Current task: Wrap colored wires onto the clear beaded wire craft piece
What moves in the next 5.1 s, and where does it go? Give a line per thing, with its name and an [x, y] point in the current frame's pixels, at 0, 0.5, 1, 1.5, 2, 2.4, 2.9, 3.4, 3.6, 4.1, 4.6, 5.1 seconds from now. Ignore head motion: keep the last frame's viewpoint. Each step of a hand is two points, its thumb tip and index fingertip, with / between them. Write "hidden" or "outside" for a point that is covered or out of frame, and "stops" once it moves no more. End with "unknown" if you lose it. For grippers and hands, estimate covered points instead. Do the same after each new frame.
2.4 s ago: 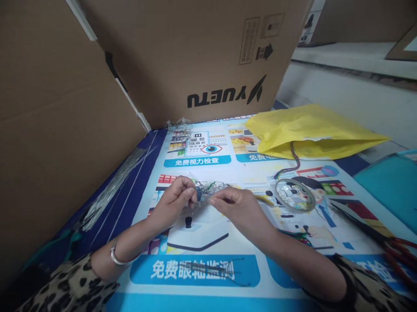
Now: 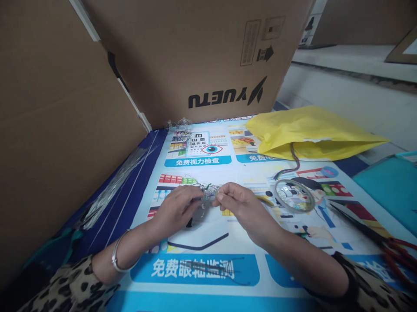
clear beaded wire craft piece: [206, 198] [205, 197] [205, 198] [206, 198] [206, 199] [206, 199] [208, 193] [207, 194] [210, 196] [210, 190] [205, 191] [206, 192]
left hand: [199, 201]/[205, 197] [198, 202]/[199, 202] [192, 200]/[200, 203] [191, 201]/[200, 203] [189, 201]/[199, 203] [190, 203]/[199, 205] [196, 192]/[201, 194] [204, 192]/[210, 187] [203, 193]/[208, 188] [206, 183]/[206, 177] [208, 180]/[202, 181] [211, 184]/[199, 181]
right hand: [217, 194]/[218, 200] [218, 198]/[217, 202] [218, 201]/[219, 204] [222, 203]/[221, 206] [220, 205]/[220, 207] [218, 204]/[219, 206] [216, 193]/[221, 191] [214, 187]/[210, 184] [216, 191]/[208, 187] [214, 180]/[207, 180] [210, 180]/[206, 178] [216, 181]/[208, 179]

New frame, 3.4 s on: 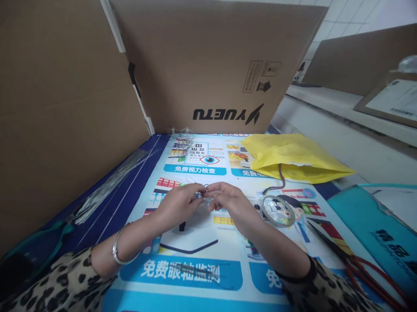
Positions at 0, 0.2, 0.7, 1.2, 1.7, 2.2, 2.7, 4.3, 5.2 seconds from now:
clear beaded wire craft piece: [204, 200] [206, 203] [207, 197] [202, 197] [203, 199] [206, 199] [198, 196] [204, 216] [200, 203]
left hand: [200, 199]/[206, 194] [200, 199]/[205, 196] [203, 190]/[204, 185] [206, 188]/[200, 188] [208, 191]/[197, 187] [207, 192]/[200, 188] [198, 192]/[195, 188] [192, 219]/[195, 231] [197, 197]/[194, 194]
right hand: [211, 195]/[207, 191] [212, 198]/[205, 194] [211, 188]/[204, 188] [208, 188]/[204, 185] [213, 190]/[206, 187] [214, 192]/[206, 189] [222, 200]/[219, 206] [217, 212]/[213, 215] [268, 239]/[270, 245]

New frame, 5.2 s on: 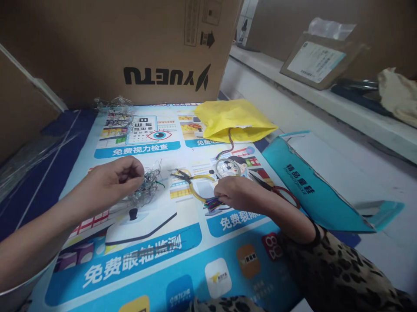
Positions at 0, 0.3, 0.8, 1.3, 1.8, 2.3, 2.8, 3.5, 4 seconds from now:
clear beaded wire craft piece: [147, 185] [143, 183] [140, 182] [143, 182] [142, 182] [142, 182] [138, 181] [142, 181] [143, 182]
right hand: [220, 195]/[221, 200] [220, 194]/[223, 202] [222, 186]/[222, 192] [228, 196]/[224, 200] [229, 198]/[226, 203] stops

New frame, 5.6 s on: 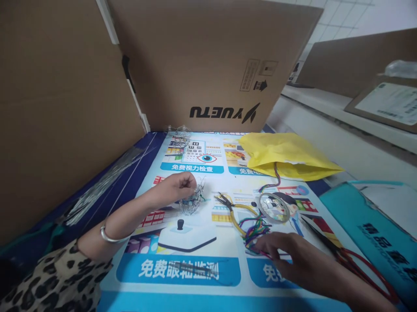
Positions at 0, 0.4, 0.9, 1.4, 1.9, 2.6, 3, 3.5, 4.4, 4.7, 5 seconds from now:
clear beaded wire craft piece: [193, 198] [192, 197] [199, 198] [201, 195] [202, 200] [204, 201] [204, 200] [203, 199] [203, 207] stops
short red wire: hidden hidden [219, 199] [206, 190] [205, 188] [204, 192] [205, 192] [207, 189] [208, 195] stops
left hand: [195, 191]/[194, 191] [197, 190]/[193, 190] [202, 189]/[197, 188] [202, 185]/[198, 186] [203, 192]/[203, 191] [197, 195]/[201, 192] [198, 192]/[202, 189] [195, 191]/[194, 199] [205, 201]/[207, 202] stops
right hand: [272, 254]/[261, 252] [287, 242]/[290, 247] [224, 198]/[226, 195] [214, 191]/[207, 190] [208, 195]/[201, 185] [206, 195]/[202, 189] [206, 195]/[202, 189] [215, 193]/[209, 193] [209, 197]/[213, 201] [211, 188]/[210, 194] [212, 194]/[207, 198]

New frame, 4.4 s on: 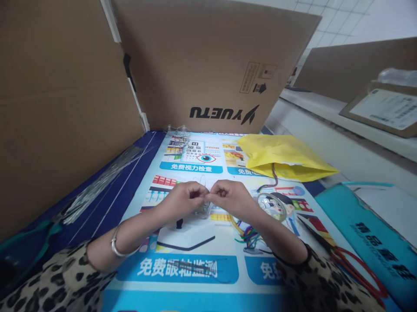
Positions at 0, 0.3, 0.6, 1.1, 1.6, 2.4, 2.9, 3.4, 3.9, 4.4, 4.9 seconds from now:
clear beaded wire craft piece: [203, 206] [203, 205] [205, 205] [203, 206] [203, 207] [200, 202] [201, 212] [201, 212] [198, 212] stops
left hand: [205, 200]/[207, 202] [205, 200]/[205, 203] [206, 200]/[204, 201] [203, 195]/[199, 194] [201, 192]/[201, 196] [192, 188]/[193, 193] [204, 190]/[204, 199] [204, 201]/[207, 201] [196, 200]/[202, 204] [196, 199]/[200, 202] [204, 199]/[199, 197]
right hand: [209, 197]/[213, 201] [211, 188]/[210, 194] [212, 193]/[207, 198] [210, 195]/[207, 202] [209, 195]/[203, 195] [215, 201]/[211, 201] [216, 200]/[213, 201] [214, 205]/[212, 208] [210, 198]/[208, 201] [208, 200]/[205, 204] [208, 203]/[206, 208]

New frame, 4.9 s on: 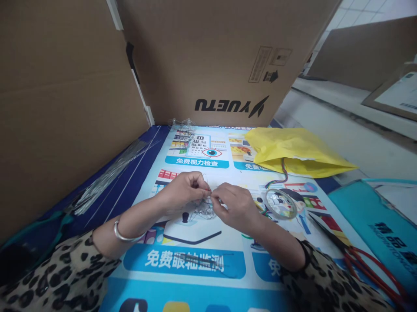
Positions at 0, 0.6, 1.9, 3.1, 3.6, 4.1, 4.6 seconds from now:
right hand: [215, 198]/[213, 203] [218, 189]/[213, 191] [221, 196]/[219, 194] [216, 199]/[214, 199] [216, 197]/[214, 198] [215, 199]/[215, 200] [216, 198]/[214, 201]

